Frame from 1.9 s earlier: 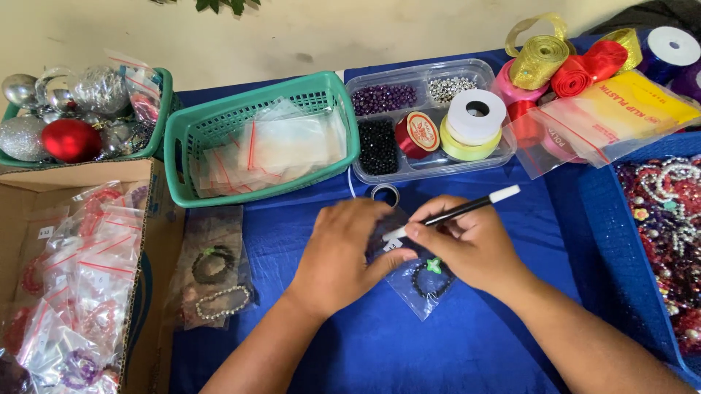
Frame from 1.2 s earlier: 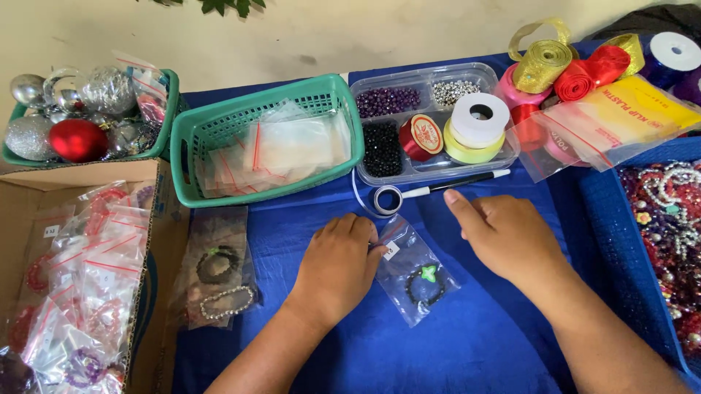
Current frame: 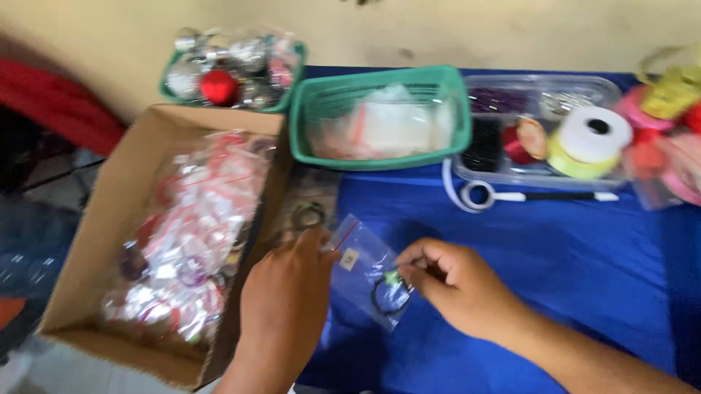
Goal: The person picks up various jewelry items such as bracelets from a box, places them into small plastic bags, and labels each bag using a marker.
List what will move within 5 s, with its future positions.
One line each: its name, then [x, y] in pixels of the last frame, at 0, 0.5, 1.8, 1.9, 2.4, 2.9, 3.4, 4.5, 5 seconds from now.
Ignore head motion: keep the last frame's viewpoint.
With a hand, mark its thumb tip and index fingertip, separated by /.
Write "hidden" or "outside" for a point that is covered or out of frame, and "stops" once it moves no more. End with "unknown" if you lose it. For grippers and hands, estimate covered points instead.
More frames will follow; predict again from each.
clear bag with thin black bracelet and green charm: [370, 274] [192, 259] hidden hidden hidden hidden hidden hidden hidden
clear bag with thick black bracelet and green flower: [308, 208] [308, 208] [345, 212] [348, 214] [441, 258] [469, 274] stops
clear bag with silver bead bracelet: hidden hidden hidden hidden [319, 217] [336, 237] stops
left hand: [329, 251]/[321, 243] [138, 242]/[119, 218] [341, 233]/[329, 206] [348, 234]/[325, 201] [389, 242]/[374, 199] [474, 222]/[466, 192] [455, 212]/[458, 188] [455, 220]/[466, 213] [456, 218]/[466, 212]
right hand: [403, 274]/[401, 274] [227, 270]/[225, 240] [359, 295]/[348, 239] [362, 296]/[355, 247] [444, 323]/[450, 288] [502, 217]/[488, 187] [488, 223]/[484, 198] [483, 227]/[493, 210] [498, 215]/[504, 205]

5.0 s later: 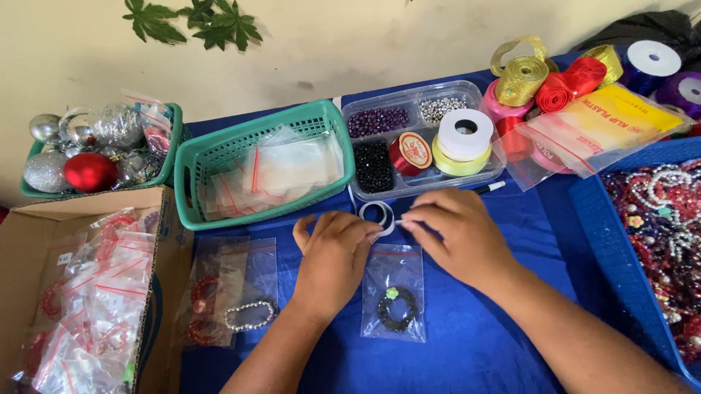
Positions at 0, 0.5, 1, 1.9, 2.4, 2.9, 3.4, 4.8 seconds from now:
black marker with white ends: [478, 190] [478, 190] [478, 190] [441, 251] [443, 244] [445, 238] [446, 233] [467, 219]
clear bag with thick black bracelet and green flower: [393, 293] [393, 293] [398, 295] [419, 287] stops
left hand: [372, 240]/[379, 232] [379, 280]/[381, 252] [384, 299]/[382, 255] [395, 261]/[390, 248] [373, 238]/[360, 236] [394, 271]/[394, 245] [399, 272]/[391, 238] [394, 259]/[393, 239]
right hand: [406, 230]/[409, 220] [398, 269]/[397, 258] [402, 267]/[400, 247] [403, 270]/[400, 255] [442, 223]/[438, 189] [442, 216]/[436, 204] [410, 253]/[410, 245] [424, 233]/[420, 231]

